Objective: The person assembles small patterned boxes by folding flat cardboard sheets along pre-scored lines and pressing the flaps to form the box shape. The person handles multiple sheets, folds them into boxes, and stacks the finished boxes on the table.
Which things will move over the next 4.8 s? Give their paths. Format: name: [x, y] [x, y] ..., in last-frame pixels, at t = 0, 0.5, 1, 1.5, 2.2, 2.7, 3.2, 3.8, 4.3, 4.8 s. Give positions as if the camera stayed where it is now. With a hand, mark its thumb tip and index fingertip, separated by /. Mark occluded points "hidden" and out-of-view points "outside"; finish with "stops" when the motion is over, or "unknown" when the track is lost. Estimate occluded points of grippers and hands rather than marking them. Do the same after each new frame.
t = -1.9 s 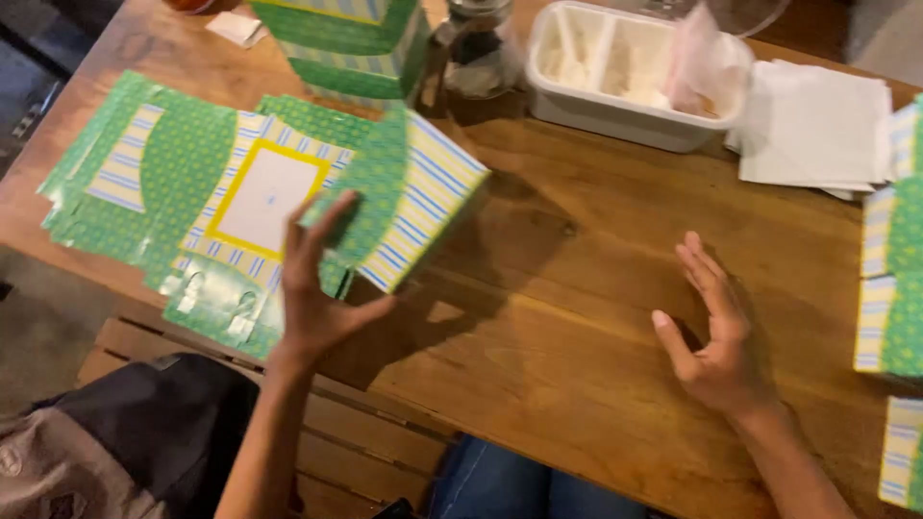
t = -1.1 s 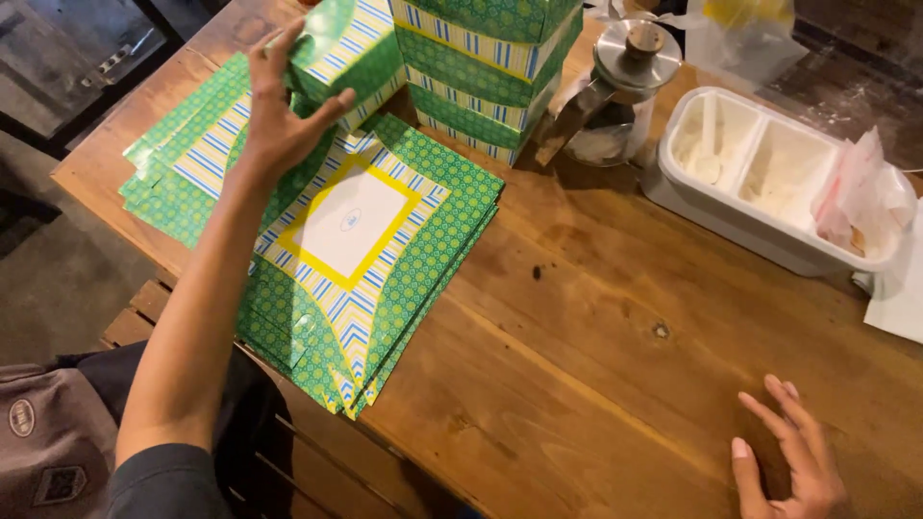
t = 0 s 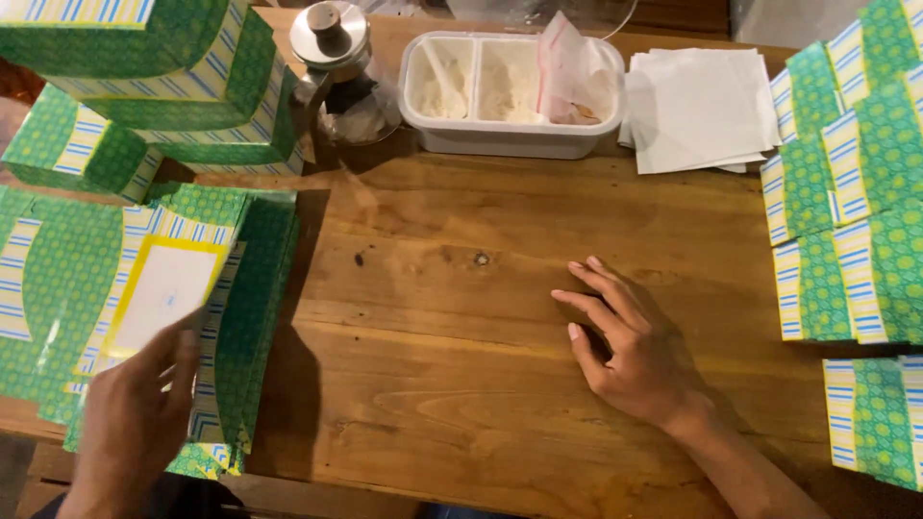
flat green patterned cardboard sheet: [108, 288] [72, 291] outside [372, 347] [491, 334] [531, 342] [517, 332] [569, 353] [521, 441] [628, 315]
left hand: [190, 347]/[195, 330] outside/[5, 358] outside [460, 468]/[470, 421] [579, 460]/[558, 352] [564, 380]/[565, 320] [411, 279]/[399, 237] outside/[468, 440] outside [418, 484]/[256, 404]
right hand: [579, 322]/[556, 295] [579, 330]/[558, 305] [580, 335]/[560, 311] [588, 357]/[576, 312] [686, 282]/[684, 242] [592, 330]/[583, 282] [588, 334]/[582, 281] [667, 300]/[658, 264] outside/[552, 439] [596, 439]/[605, 425]

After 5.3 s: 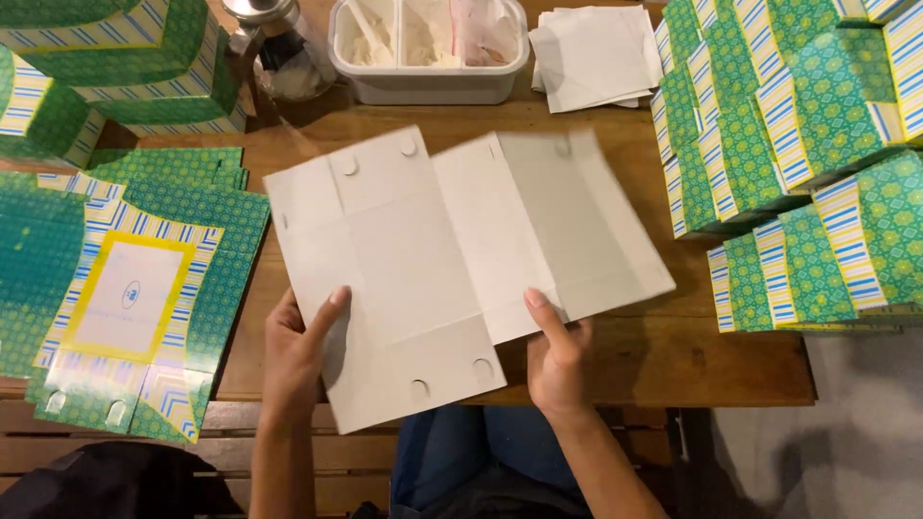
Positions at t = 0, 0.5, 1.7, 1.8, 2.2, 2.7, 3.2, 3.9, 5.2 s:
left hand: [348, 286]/[337, 285] [349, 278]/[278, 220] [393, 312]/[361, 260] [373, 308]/[337, 259] [429, 303]/[405, 248] [564, 308]/[557, 236] [568, 307]/[560, 231] [593, 296]/[589, 223] [578, 281]/[570, 212]
right hand: [529, 284]/[561, 250] [543, 391]/[519, 365] [564, 288]/[582, 243] [564, 288]/[581, 244] [635, 289]/[626, 259] [632, 308]/[627, 281] [624, 307]/[625, 283] [619, 305]/[624, 277] [579, 351]/[588, 297]

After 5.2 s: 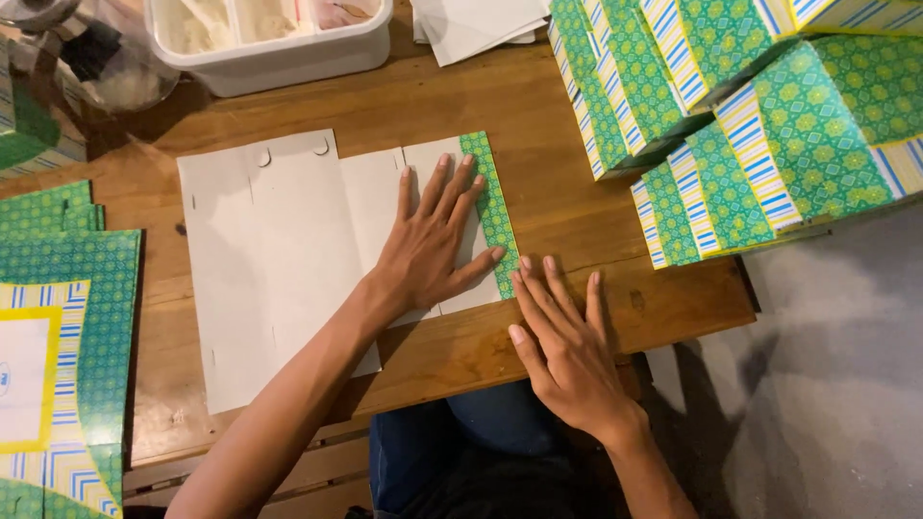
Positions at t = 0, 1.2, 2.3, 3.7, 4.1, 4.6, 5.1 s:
flat green patterned cardboard sheet: [350, 252] [353, 258] [351, 257] [350, 254] [349, 257] [352, 254] [389, 235]
left hand: [502, 251]/[482, 176] [503, 268]/[481, 180] [507, 269]/[480, 181] [498, 268]/[477, 181] [503, 268]/[478, 181] [465, 219]/[450, 142] [200, 351]/[251, 286]
right hand: [512, 328]/[513, 268] [465, 202]/[484, 149] [496, 303]/[507, 236] [466, 225]/[480, 171] [500, 301]/[497, 243] [514, 221]/[490, 216] [574, 177]/[574, 152]

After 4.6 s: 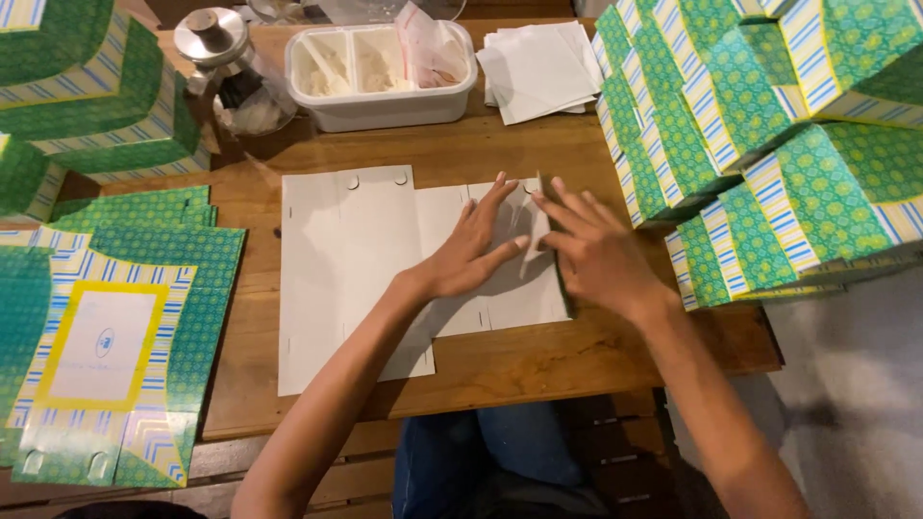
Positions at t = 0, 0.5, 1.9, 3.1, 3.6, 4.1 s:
flat green patterned cardboard sheet: [421, 267] [466, 248] [452, 259] [438, 264] stops
left hand: [528, 242]/[517, 181] [316, 318]/[348, 278] [560, 267]/[551, 216] [555, 266]/[541, 223] [558, 275]/[542, 224] [558, 277]/[535, 229]
right hand: [562, 253]/[542, 247] [628, 212]/[628, 193] [593, 227]/[584, 219] [566, 259]/[575, 214] [564, 303]/[554, 258] [547, 226]/[546, 187]

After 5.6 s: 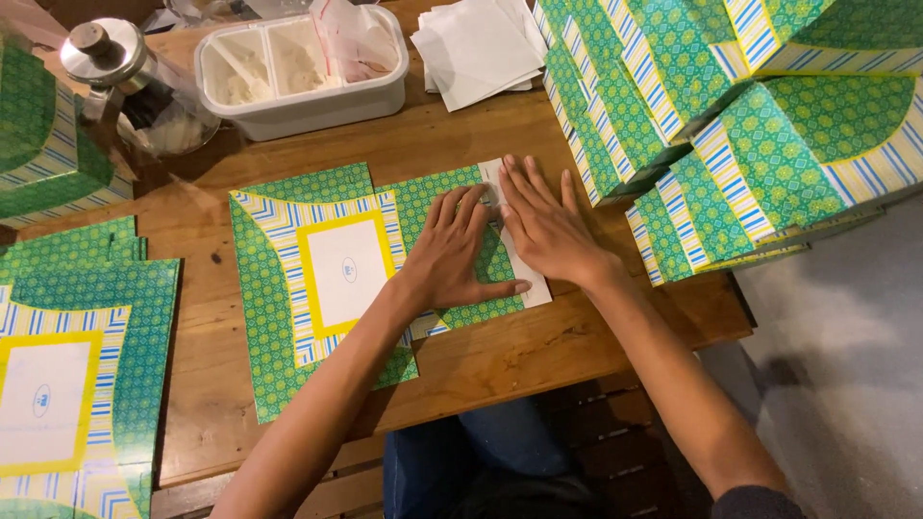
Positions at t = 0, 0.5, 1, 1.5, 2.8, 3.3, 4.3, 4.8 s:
flat green patterned cardboard sheet: [392, 274] [386, 274] [384, 276] [388, 274] [388, 307] [445, 217] [425, 237] [429, 238]
left hand: [526, 290]/[489, 217] [526, 292]/[488, 219] [526, 293]/[487, 219] [525, 288]/[488, 220] [220, 245]/[321, 192] [294, 165]/[318, 141] [464, 361]/[430, 292] [477, 389]/[432, 294]
right hand: [502, 208]/[500, 167] [524, 267]/[515, 224] [537, 299]/[528, 253] [509, 217]/[510, 175] [536, 512]/[477, 473] [463, 368]/[439, 370] [468, 397]/[459, 376] [548, 402]/[559, 361]

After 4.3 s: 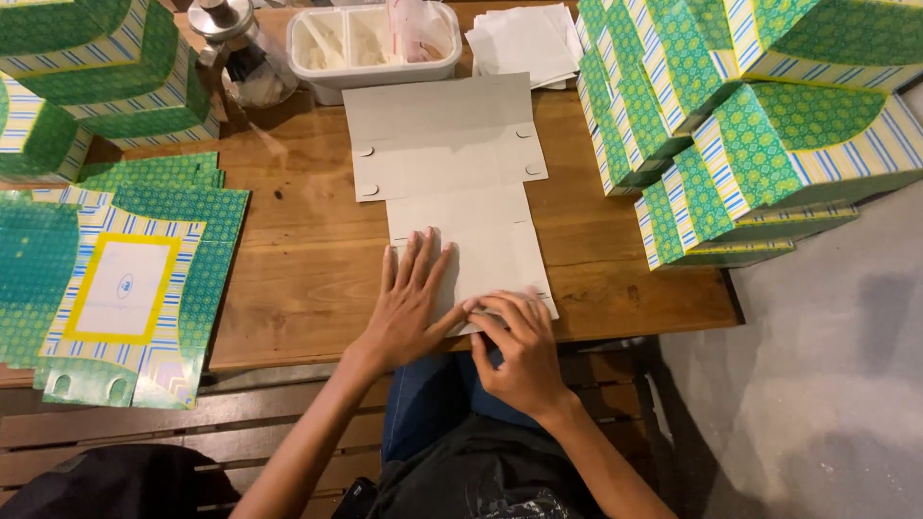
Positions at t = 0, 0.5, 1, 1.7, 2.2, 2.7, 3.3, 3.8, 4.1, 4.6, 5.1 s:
left hand: [473, 306]/[451, 246] [481, 330]/[454, 242] [483, 326]/[455, 243] [510, 365]/[515, 309] [507, 366]/[514, 312] [507, 361]/[513, 309] [505, 362]/[512, 307] [502, 360]/[511, 310] [500, 363]/[512, 311] [484, 349]/[486, 306] [408, 355]/[400, 314]
right hand: [472, 333]/[466, 314] [541, 349]/[555, 315] [512, 351]/[510, 323] [520, 356]/[519, 322] [513, 330]/[516, 286] [518, 351]/[519, 308] [516, 336]/[512, 296] [513, 343]/[512, 302] [515, 353]/[513, 313] [480, 318]/[485, 267] [462, 320]/[476, 267]

